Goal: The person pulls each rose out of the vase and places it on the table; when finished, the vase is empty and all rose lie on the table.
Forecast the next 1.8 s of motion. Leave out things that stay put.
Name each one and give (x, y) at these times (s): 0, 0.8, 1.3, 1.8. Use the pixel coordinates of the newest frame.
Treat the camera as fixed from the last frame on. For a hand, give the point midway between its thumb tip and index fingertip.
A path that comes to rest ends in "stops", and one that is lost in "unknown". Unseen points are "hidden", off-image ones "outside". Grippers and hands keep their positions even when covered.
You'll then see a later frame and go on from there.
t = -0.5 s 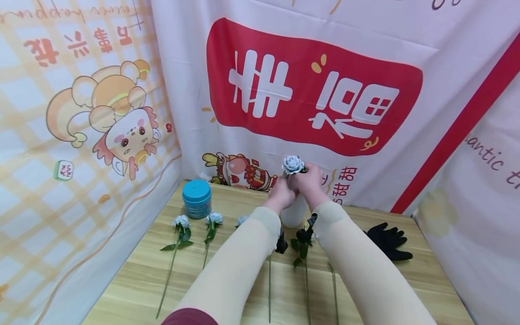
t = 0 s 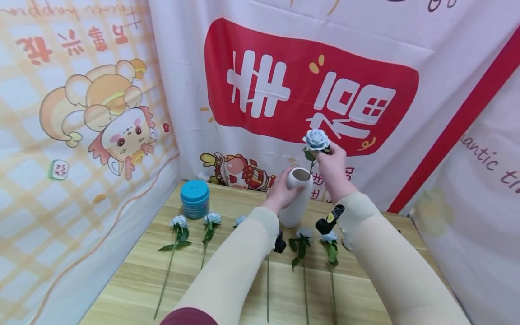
pale blue rose: (316, 143) (387, 144) (372, 205) (363, 253)
right hand: (311, 142) (374, 143) (361, 215) (357, 266)

